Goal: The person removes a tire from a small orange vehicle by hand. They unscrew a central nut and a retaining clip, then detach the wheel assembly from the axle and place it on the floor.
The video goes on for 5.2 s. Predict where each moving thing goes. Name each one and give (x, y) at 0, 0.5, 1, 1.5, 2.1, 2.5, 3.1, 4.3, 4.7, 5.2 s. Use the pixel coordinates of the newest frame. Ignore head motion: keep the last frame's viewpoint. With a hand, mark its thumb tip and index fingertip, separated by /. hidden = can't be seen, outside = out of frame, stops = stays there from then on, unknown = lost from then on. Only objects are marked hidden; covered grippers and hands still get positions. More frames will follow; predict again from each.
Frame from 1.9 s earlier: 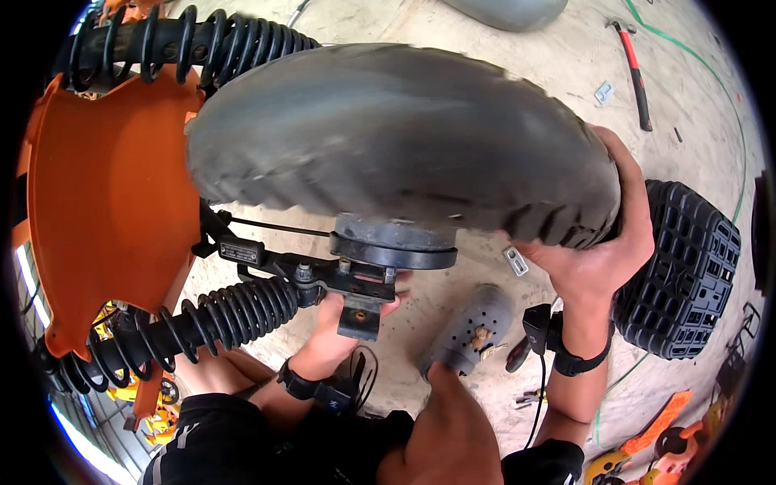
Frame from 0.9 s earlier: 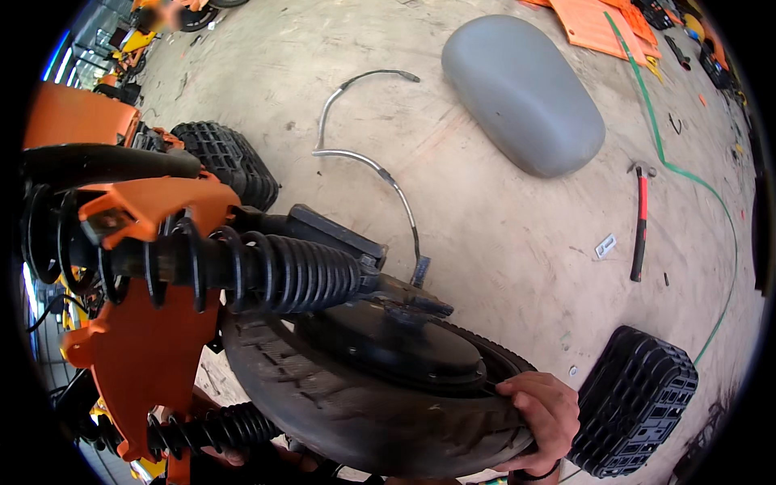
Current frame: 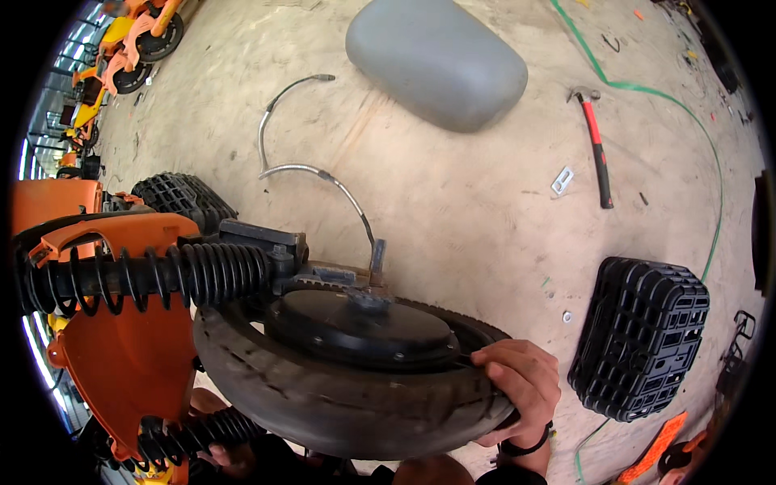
black rubber tire with hub motor: (354, 370) (367, 389) (359, 380) (314, 394) (330, 392) (353, 388) (306, 368) hidden (294, 409) (349, 379)
left hand: (194, 404)/(167, 391) (201, 412)/(171, 400) (203, 424)/(170, 413) (229, 424)/(176, 417) (220, 422)/(172, 410) (238, 419)/(203, 400) unknown
right hand: (465, 421)/(486, 373) (464, 438)/(491, 400) (457, 436)/(478, 383) (438, 447)/(441, 398) (400, 459)/(385, 405) (385, 451)/(388, 394) (380, 420)/(398, 359) unknown

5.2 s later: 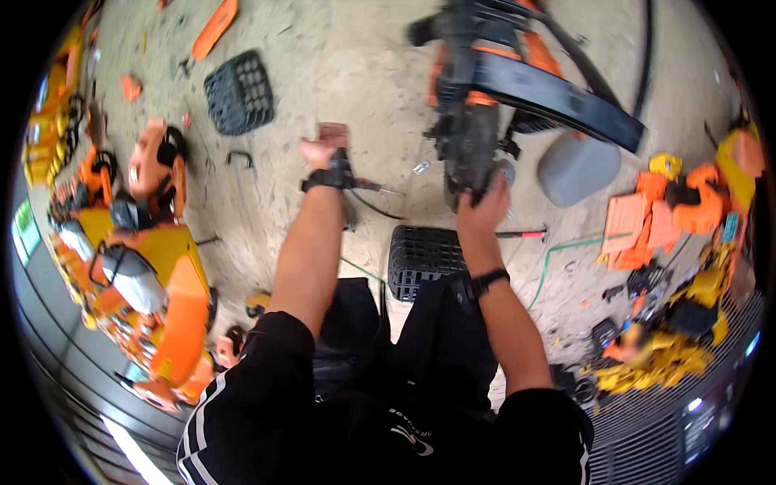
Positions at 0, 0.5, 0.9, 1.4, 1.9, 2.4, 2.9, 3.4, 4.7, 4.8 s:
black rubber tire with hub motor: (470, 152) (478, 146) (478, 146) (478, 146) (468, 147) (460, 127) (457, 131) stops
left hand: (309, 133)/(327, 130) (260, 179)/(268, 175) (280, 177)/(289, 174) (324, 200)/(335, 200) (436, 212)/(433, 190) (486, 148)/(457, 119) (493, 165)/(479, 144) (500, 173)/(489, 161) (492, 158)/(479, 141) (489, 156)/(476, 138)
right hand: (464, 196)/(493, 178) (377, 294)/(365, 296) (398, 273)/(386, 273) (419, 242)/(411, 239) (481, 191)/(477, 178) (467, 174)/(456, 169) (459, 166)/(447, 159) stops

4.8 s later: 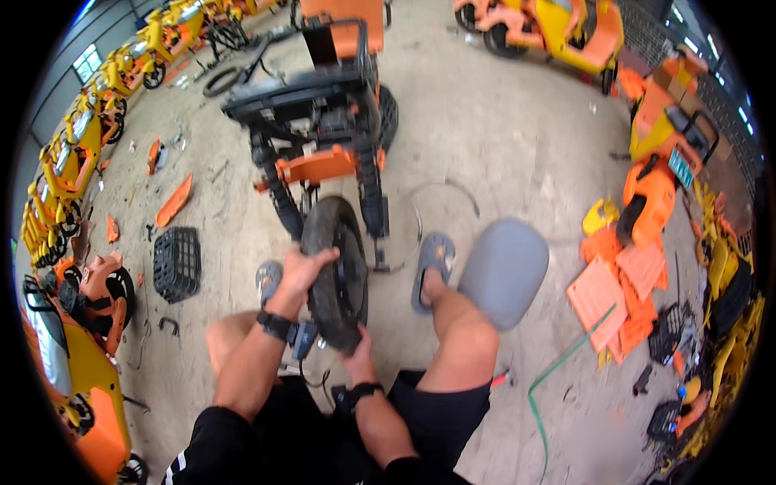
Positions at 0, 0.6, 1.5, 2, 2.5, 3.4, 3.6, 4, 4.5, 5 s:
black rubber tire with hub motor: (336, 274) (335, 273) (327, 278) (332, 269) (333, 262) (319, 275) (320, 276) (325, 280) stops
left hand: (338, 250)/(328, 246) (329, 260)/(309, 247) (341, 259)/(313, 245) (372, 251)/(342, 238) (354, 252)/(331, 242) (316, 238)/(295, 236) (304, 234)/(296, 238) (232, 232)/(265, 220) (208, 309)/(224, 245) (289, 302)/(306, 303)
right hand: (361, 322)/(348, 319) (356, 323)/(346, 320) (393, 289)/(396, 283) (389, 264)/(384, 262) (368, 263)/(371, 251) (378, 252)/(355, 252) (382, 250)/(346, 251) (389, 253)/(384, 228) (350, 291)/(336, 272) unknown

